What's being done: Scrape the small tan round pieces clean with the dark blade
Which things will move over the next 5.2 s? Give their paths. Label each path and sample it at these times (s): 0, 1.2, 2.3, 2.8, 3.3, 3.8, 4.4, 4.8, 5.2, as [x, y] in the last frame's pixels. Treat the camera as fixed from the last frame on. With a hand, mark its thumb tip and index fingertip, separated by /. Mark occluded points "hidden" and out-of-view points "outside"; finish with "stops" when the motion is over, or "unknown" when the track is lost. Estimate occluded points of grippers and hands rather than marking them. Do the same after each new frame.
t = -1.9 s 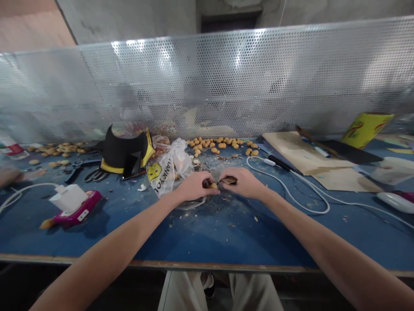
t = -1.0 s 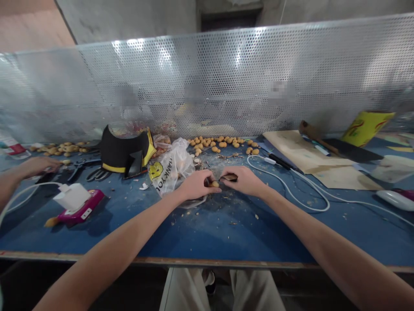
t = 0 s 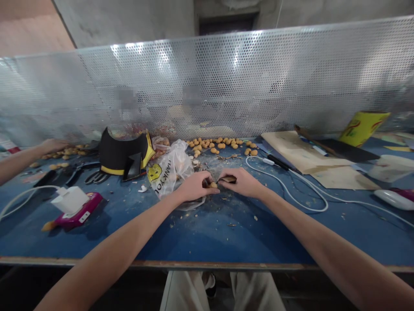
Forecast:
small tan peanut-shaped piece: [213, 185] [213, 185] [213, 185] [214, 185] [215, 181] [214, 177] [212, 174] stops
dark flat scraping blade: [228, 179] [228, 177] [227, 181] [228, 171] [222, 173] [221, 173] [217, 172] [217, 175] [219, 175]
left hand: [219, 192]/[212, 185] [220, 192]/[212, 186] [219, 192]/[212, 186] [218, 191]/[217, 185] [218, 187]/[217, 183] [218, 182]/[215, 179] [216, 180]/[209, 177] [212, 178]/[207, 176] [209, 179]/[207, 173]
right hand: [222, 183]/[221, 183] [222, 181]/[221, 181] [221, 184]/[222, 185] [224, 172]/[221, 168] [223, 170]/[215, 161] [221, 168]/[215, 162] [218, 170]/[210, 169] [214, 179]/[208, 164] [215, 179]/[209, 165]

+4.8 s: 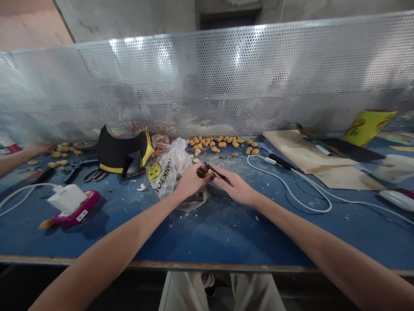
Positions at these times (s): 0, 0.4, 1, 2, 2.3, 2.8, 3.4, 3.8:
small tan peanut-shaped piece: [210, 173] [209, 173] [213, 177] [212, 180] [215, 182] stops
dark flat scraping blade: [218, 174] [220, 174] [225, 175] [220, 187] [227, 195] [228, 197] [220, 191] [226, 196]
left hand: [213, 177]/[207, 175] [210, 178]/[208, 172] [211, 181]/[217, 175] [215, 185]/[213, 181] [217, 190]/[218, 181] [217, 185]/[215, 184] [213, 176]/[210, 183] [216, 178]/[213, 183]
right hand: [215, 177]/[208, 162] [216, 178]/[210, 164] [220, 178]/[218, 181] [218, 187]/[219, 185] [220, 187]/[225, 194] [220, 187]/[230, 195] [213, 186]/[221, 190] [218, 181]/[227, 194]

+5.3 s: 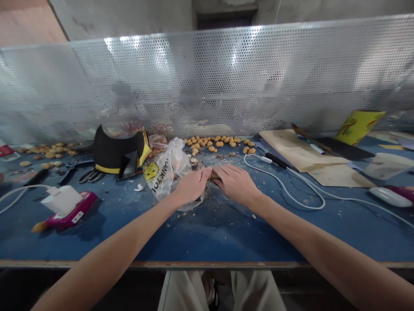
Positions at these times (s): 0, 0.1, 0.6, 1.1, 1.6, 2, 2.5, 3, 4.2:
small tan peanut-shaped piece: hidden hidden [214, 182] [213, 174] [215, 175] [209, 164] [210, 165] [211, 167] [208, 165]
dark flat scraping blade: [216, 178] [216, 179] [222, 188] [221, 180] [221, 172] [223, 166] [220, 166] [221, 167] [216, 163]
left hand: [210, 170]/[208, 179] [211, 171]/[208, 179] [213, 175]/[211, 182] [209, 169]/[208, 176] [216, 175]/[213, 174] [209, 168]/[208, 163] [211, 172]/[209, 167] [212, 173]/[209, 169] [208, 171]/[206, 162]
right hand: [214, 178]/[212, 172] [213, 179]/[211, 174] [214, 183]/[223, 190] [218, 175]/[219, 179] [218, 169]/[217, 176] [222, 164]/[219, 163] [216, 165]/[212, 166] [217, 166]/[211, 166] [222, 165]/[216, 167]

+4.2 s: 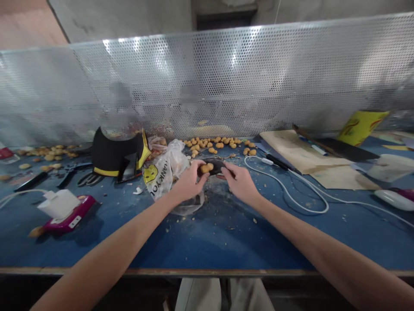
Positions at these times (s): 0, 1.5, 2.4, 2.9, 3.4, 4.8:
small tan peanut-shaped piece: [207, 168] [208, 173] [210, 179] stops
dark flat scraping blade: [215, 166] [218, 169] [226, 167] [221, 175] stops
left hand: [208, 174]/[206, 165] [211, 178]/[213, 172] [215, 185]/[212, 177] [215, 187]/[210, 182] stops
right hand: [222, 168]/[216, 170] [221, 169]/[222, 158] [226, 165]/[223, 162] [216, 178]/[212, 176] stops

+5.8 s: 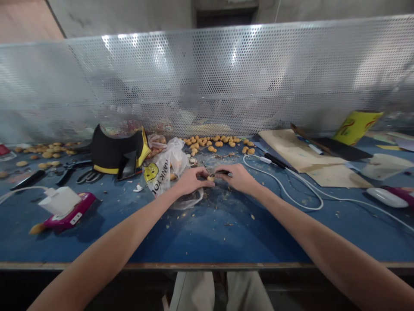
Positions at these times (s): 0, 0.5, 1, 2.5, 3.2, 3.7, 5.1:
small tan peanut-shaped piece: [210, 179] [209, 179] [209, 178] [208, 166] [210, 170] [209, 169] [209, 180]
left hand: [214, 184]/[208, 180] [213, 183]/[208, 180] [214, 182]/[209, 179] [207, 170]/[206, 163] [209, 170]/[210, 163] [209, 172]/[207, 165] [208, 183]/[212, 175]
right hand: [216, 174]/[211, 174] [216, 175]/[211, 173] [222, 172]/[219, 172] [218, 165]/[215, 165] [217, 172]/[213, 166] [214, 174]/[210, 167] [226, 177]/[215, 177]

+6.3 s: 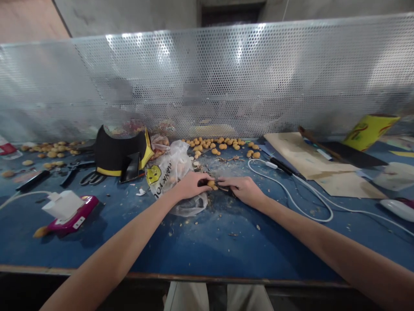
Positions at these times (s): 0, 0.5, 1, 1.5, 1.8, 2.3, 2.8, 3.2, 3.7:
right hand: [232, 186]/[217, 186] [232, 185]/[218, 185] [224, 190]/[216, 186] [223, 191]/[215, 184] [221, 190]/[217, 186] [218, 194]/[213, 182] [221, 195]/[216, 186] stops

